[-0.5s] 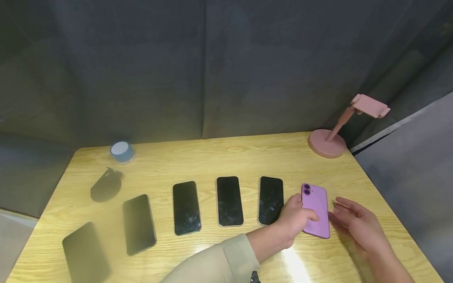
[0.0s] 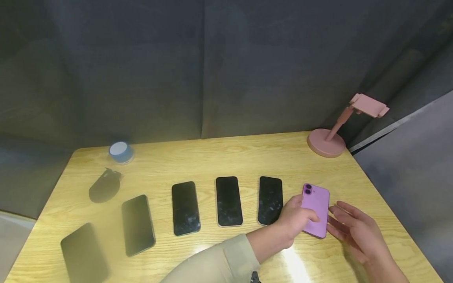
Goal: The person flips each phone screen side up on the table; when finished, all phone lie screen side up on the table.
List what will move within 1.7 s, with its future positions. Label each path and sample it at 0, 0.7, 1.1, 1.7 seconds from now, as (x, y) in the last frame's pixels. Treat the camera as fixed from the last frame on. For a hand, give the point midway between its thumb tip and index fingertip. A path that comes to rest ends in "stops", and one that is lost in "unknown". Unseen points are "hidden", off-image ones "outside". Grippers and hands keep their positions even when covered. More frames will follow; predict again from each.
purple smartphone: (316, 211) (318, 205) (314, 198) (315, 208)
right hand: (338, 204) (326, 206) (322, 205) (332, 208)

